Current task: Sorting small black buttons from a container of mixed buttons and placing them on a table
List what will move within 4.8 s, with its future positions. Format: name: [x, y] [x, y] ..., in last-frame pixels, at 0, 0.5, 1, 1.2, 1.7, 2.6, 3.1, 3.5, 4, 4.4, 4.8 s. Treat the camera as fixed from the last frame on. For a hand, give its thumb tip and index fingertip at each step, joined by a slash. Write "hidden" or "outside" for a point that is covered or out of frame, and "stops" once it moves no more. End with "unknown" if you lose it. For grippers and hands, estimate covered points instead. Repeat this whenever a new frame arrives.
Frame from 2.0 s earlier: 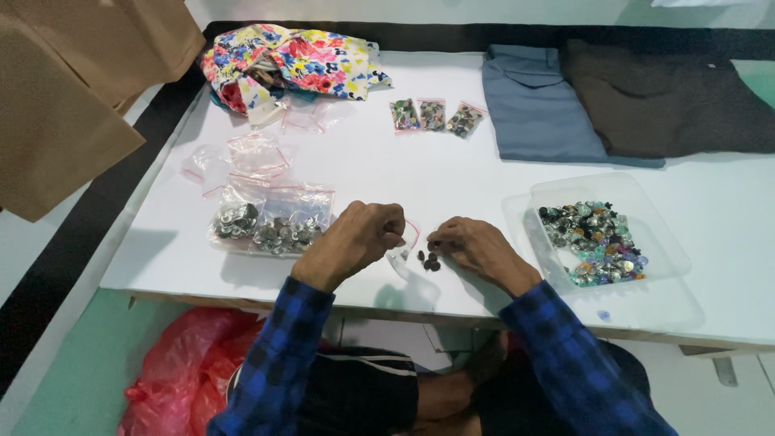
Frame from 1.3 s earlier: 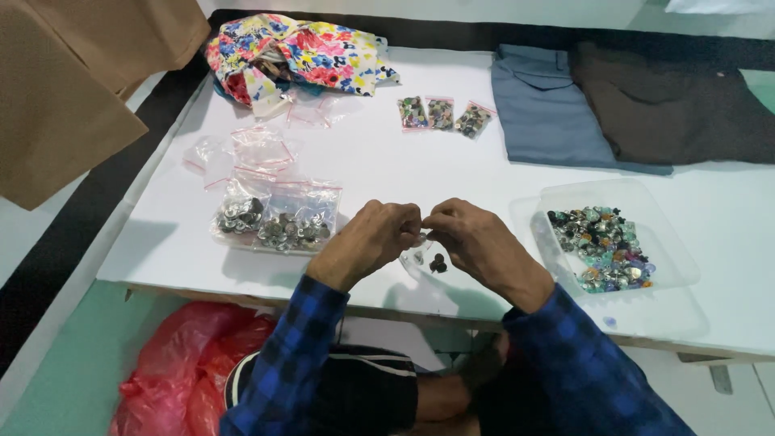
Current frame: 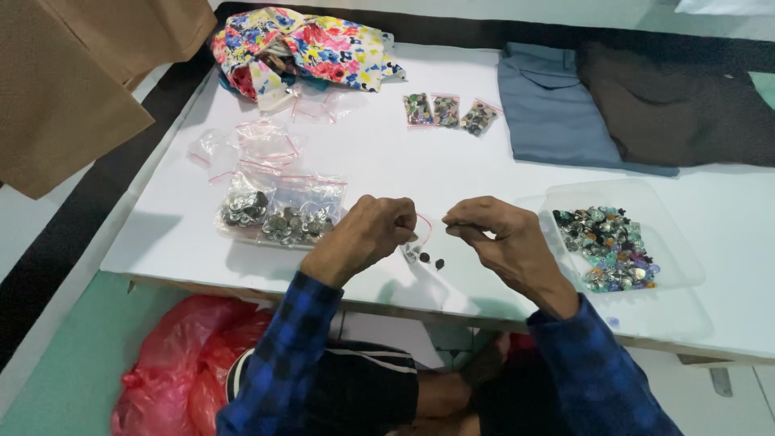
small clear zip bag with red seal: [415, 241] [394, 239] [402, 239] [410, 245] [414, 242] [434, 260] [431, 263] [428, 242] [283, 212] [279, 202] [271, 204]
small dark round button: [440, 264] [435, 264] [446, 229] [419, 222] hidden hidden hidden hidden hidden hidden hidden
small dark round button: [425, 257] [425, 257] [445, 228] [418, 220] hidden hidden hidden hidden hidden hidden hidden
left hand: [408, 236]/[404, 236] [387, 232]/[386, 228] [396, 236]/[394, 234] [408, 236]/[404, 235] [415, 237]/[409, 233] [436, 229]/[435, 224] [436, 229]/[430, 231] [433, 253]/[420, 249] [296, 226]/[272, 213] [285, 204]/[250, 195] [277, 212]/[256, 206]
right hand: [454, 226]/[444, 219] [431, 261]/[428, 241] [448, 231]/[441, 222] [425, 227]/[415, 221] [413, 252]/[423, 198] [446, 228]/[438, 219] [445, 233]/[436, 229] [449, 218]/[438, 216] [315, 178]/[317, 179] [292, 170]/[294, 168] [289, 170]/[287, 155]

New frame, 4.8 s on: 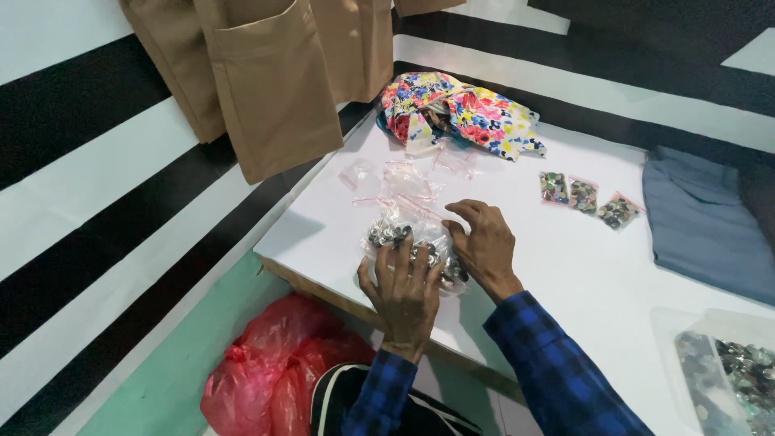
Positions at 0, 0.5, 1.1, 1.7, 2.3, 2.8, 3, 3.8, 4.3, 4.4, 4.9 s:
left hand: [442, 260]/[424, 249] [447, 265]/[426, 248] [462, 275]/[444, 258] [676, 364]/[681, 346] [704, 369]/[724, 357] [705, 364]/[743, 348] [707, 369]/[743, 354] [712, 348]/[730, 346] [723, 358]/[738, 340] [731, 356]/[740, 339] [714, 357]/[737, 343]
right hand: [448, 222]/[449, 209] [444, 220]/[439, 207] [459, 224]/[460, 208] [686, 298]/[679, 288] [732, 388]/[726, 356] [734, 389]/[716, 365] [741, 393]/[732, 381] [765, 379]/[736, 359] [723, 388]/[702, 371] [724, 386]/[708, 371] [735, 391]/[725, 379]

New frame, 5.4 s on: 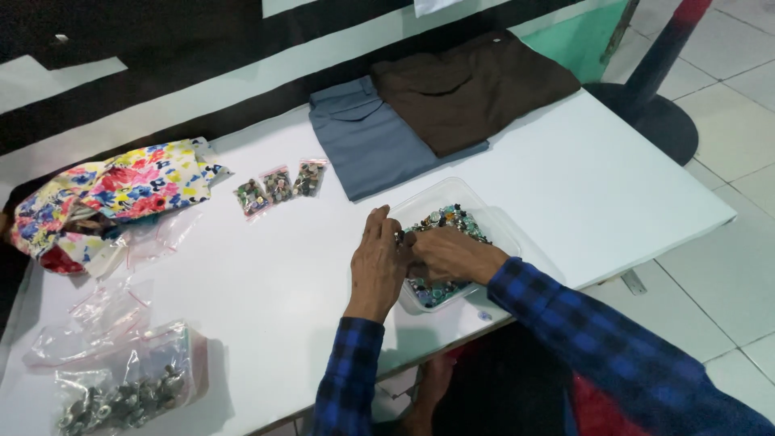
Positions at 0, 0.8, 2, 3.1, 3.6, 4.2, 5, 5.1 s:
left hand: [404, 249]/[399, 235] [406, 242]/[405, 240] [391, 235]/[394, 231] [395, 235]/[397, 231] [396, 239]/[398, 232] [390, 235]/[392, 228] stops
right hand: [413, 272]/[419, 266] [417, 230]/[411, 227] [417, 243]/[425, 242] [422, 247]/[420, 241] [428, 241]/[417, 238] [411, 247]/[406, 238] [429, 240]/[427, 247] [412, 246]/[415, 246]

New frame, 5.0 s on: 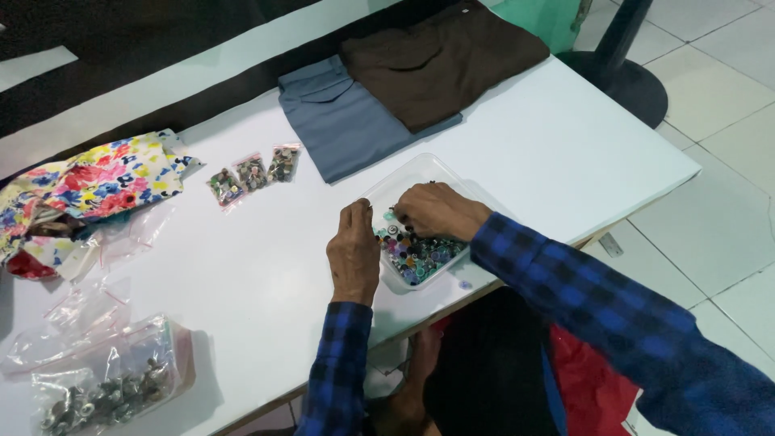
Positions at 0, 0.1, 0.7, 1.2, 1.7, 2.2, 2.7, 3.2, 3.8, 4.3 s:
small black button: hidden hidden [377, 209] [378, 209] [322, 215] [288, 305] [290, 304] [293, 303] stops
small black button: hidden hidden [396, 213] [395, 215] [332, 220] [308, 295] [300, 299] [306, 296] stops
left hand: [366, 213]/[368, 208] [366, 214]/[368, 209] [376, 211]/[377, 208] [379, 210]/[381, 203] [325, 222]/[317, 207] [289, 309]/[286, 302] [293, 310]/[290, 302] [295, 310]/[289, 300] [327, 280]/[321, 271] [384, 229]/[387, 221]
right hand: [411, 217]/[410, 225] [394, 224]/[397, 225] [403, 216]/[397, 217] [404, 214]/[393, 216] [331, 224]/[325, 215] [308, 297]/[303, 290] [301, 304]/[296, 295] [307, 300]/[301, 286] [392, 236]/[384, 232] [409, 213]/[410, 210]

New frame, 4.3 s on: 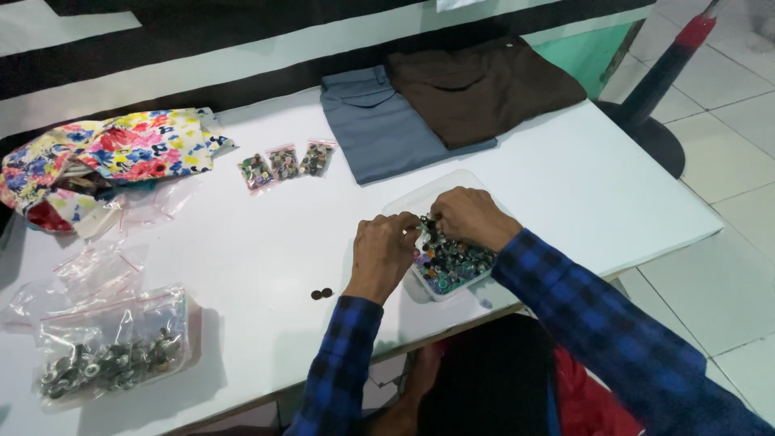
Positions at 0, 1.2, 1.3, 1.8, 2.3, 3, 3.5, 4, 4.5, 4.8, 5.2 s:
small black button: hidden [416, 210] [416, 210] [411, 207] [410, 209] [413, 207] [331, 271] [308, 307] stops
small black button: hidden hidden hidden hidden [414, 217] [422, 210] [347, 270] [327, 302] stops
left hand: [416, 234]/[419, 226] [415, 218]/[419, 205] [414, 217]/[420, 203] [410, 213]/[416, 203] [407, 212]/[415, 202] [411, 217]/[420, 202] [326, 288]/[328, 267] [304, 316]/[306, 310] [310, 318]/[301, 296] [310, 318]/[309, 300] [308, 318]/[305, 301]
right hand: [441, 222]/[441, 220] [449, 228]/[447, 231] [439, 254]/[436, 253] [438, 241]/[426, 241] [417, 237]/[422, 234] [427, 206]/[419, 206] [351, 276]/[338, 263] [323, 307]/[319, 301] [323, 307]/[320, 287] stops

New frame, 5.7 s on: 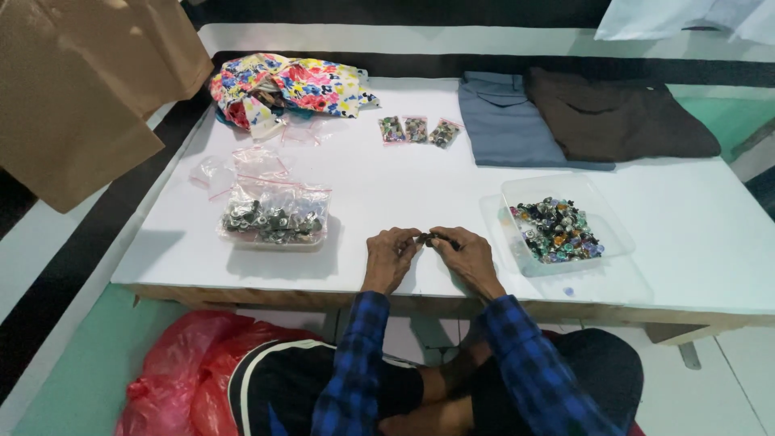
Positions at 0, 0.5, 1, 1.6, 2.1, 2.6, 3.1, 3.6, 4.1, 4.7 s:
left hand: [414, 245]/[420, 234] [416, 244]/[419, 231] [415, 246]/[419, 229] [420, 241]/[416, 222] [522, 218]/[530, 202] [526, 215]/[531, 208] [524, 214]/[530, 206] [535, 215]/[537, 208] [529, 206]/[535, 202] [530, 208]/[535, 205]
right hand: [434, 241]/[432, 230] [434, 239]/[432, 228] [437, 236]/[433, 226] [441, 232]/[440, 222] [564, 213]/[545, 213] [550, 211]/[540, 213] [533, 216]/[530, 218] [547, 210]/[535, 209] [543, 238]/[542, 235] [554, 235]/[547, 235]

